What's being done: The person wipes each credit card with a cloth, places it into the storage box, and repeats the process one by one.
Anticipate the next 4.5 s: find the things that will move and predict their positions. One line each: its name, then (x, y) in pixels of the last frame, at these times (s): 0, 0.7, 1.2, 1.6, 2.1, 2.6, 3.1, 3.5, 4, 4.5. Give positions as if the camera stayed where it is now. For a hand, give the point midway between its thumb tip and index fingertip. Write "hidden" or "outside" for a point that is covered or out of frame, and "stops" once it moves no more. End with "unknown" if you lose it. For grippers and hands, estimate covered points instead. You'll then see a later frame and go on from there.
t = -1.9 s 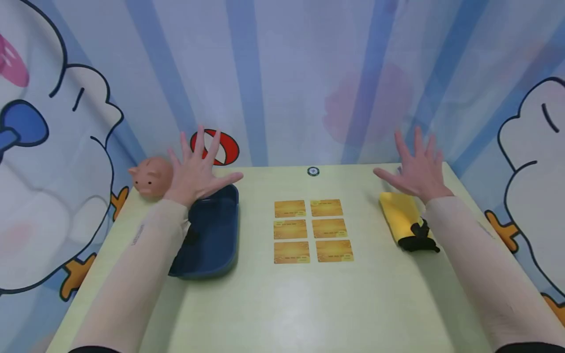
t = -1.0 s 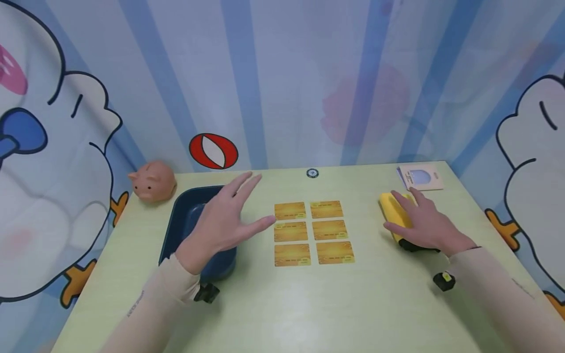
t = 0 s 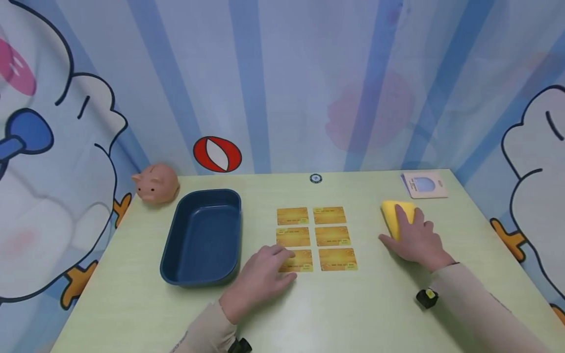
yellow cloth with black trim: (399, 221) (400, 220) (398, 219) (396, 219) (395, 219) (394, 219) (395, 218) (389, 212) (363, 202) (330, 207)
gold credit card: (297, 261) (297, 261) (297, 261) (298, 265) (297, 265) (297, 267) (297, 265) (299, 243) (308, 230) (317, 225)
left hand: (293, 258) (286, 255) (287, 256) (288, 256) (288, 257) (287, 257) (288, 253) (290, 236) (298, 223) (307, 216)
right hand: (380, 218) (386, 217) (386, 217) (385, 217) (383, 218) (384, 217) (386, 215) (380, 208) (355, 197) (327, 204)

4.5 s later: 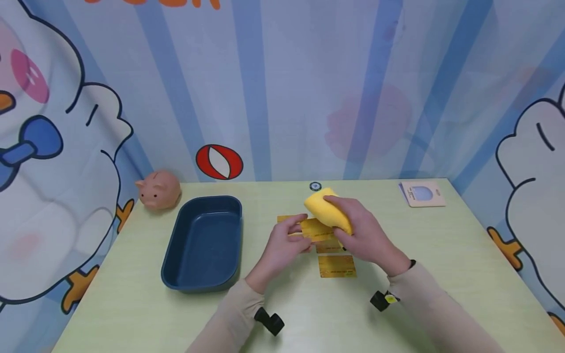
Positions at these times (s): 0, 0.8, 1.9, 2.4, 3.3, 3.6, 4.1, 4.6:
yellow cloth with black trim: (329, 212) (320, 217) (317, 211) (328, 206) (341, 203) stops
gold credit card: (317, 230) (305, 227) (298, 218) (301, 212) (305, 220) (305, 219) (307, 216) (303, 207)
left hand: (307, 222) (308, 216) (297, 208) (293, 208) stops
right hand: (326, 210) (310, 220) (307, 215) (317, 208) (330, 199) stops

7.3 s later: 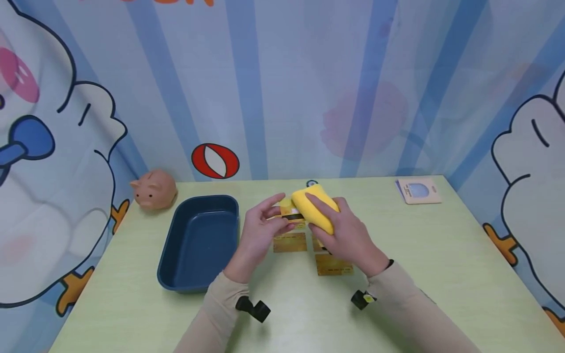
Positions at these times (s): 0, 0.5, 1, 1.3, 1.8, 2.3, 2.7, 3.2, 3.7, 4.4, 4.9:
yellow cloth with black trim: (317, 208) (325, 206) (330, 206) (333, 203) (337, 202) (336, 202) (336, 202) (336, 203) (336, 203) (337, 203) (342, 202)
gold credit card: (293, 211) (294, 208) (273, 208) (247, 208) (216, 211) (216, 225) (221, 225) (223, 223) (224, 224) stops
left hand: (286, 204) (280, 204) (261, 203) (237, 202) (208, 202) (211, 213) (214, 215) (219, 216) (221, 214) (220, 212) (226, 201)
right hand: (307, 209) (315, 204) (320, 203) (324, 199) (328, 198) (326, 198) (327, 199) (326, 200) (327, 200) (328, 200) (333, 198)

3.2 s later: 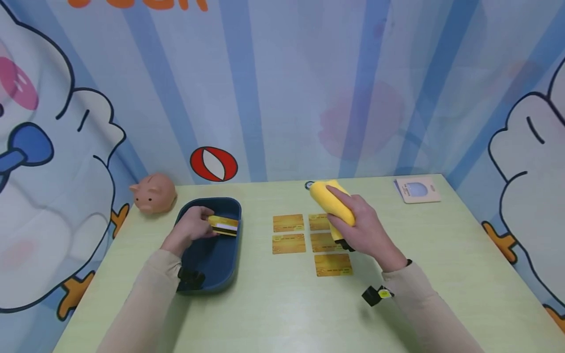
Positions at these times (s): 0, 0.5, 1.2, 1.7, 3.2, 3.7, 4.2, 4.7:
left hand: (218, 218) (220, 217) (219, 214) (224, 204) (284, 235) stops

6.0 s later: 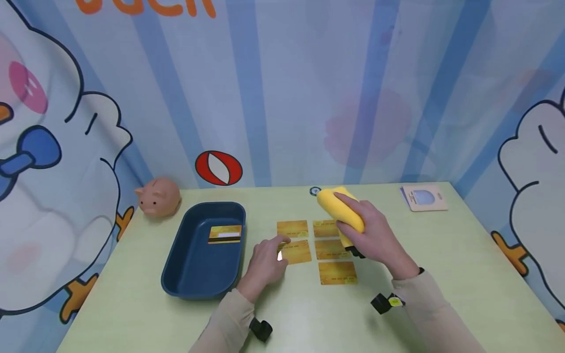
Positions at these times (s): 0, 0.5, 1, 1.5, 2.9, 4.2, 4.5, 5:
yellow cloth with black trim: (341, 211) (340, 210) (339, 209) (329, 209) (306, 222) (316, 215) (319, 213) (328, 212)
gold credit card: (295, 252) (294, 252) (298, 243) (301, 232) hidden (291, 223) stops
left hand: (287, 245) (287, 242) (291, 234) (292, 222) (300, 215) (283, 211) stops
right hand: (332, 207) (331, 207) (330, 207) (321, 209) (301, 224) (311, 218) (313, 216) (320, 214)

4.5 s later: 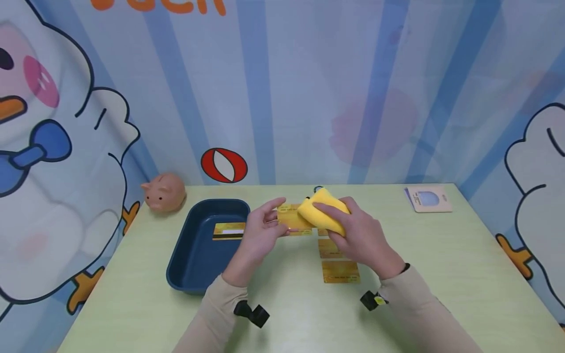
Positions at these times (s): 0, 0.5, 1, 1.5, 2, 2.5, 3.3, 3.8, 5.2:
yellow cloth with black trim: (324, 212) (332, 211) (337, 210) (341, 207) (342, 204) (341, 204) (340, 206) (319, 212) (304, 220)
left hand: (286, 208) (284, 209) (282, 206) (287, 213) (288, 214) (287, 215) (293, 219) (293, 217) (300, 215)
right hand: (318, 215) (325, 213) (328, 212) (333, 206) (333, 205) (333, 205) (331, 207) (313, 214) (300, 226)

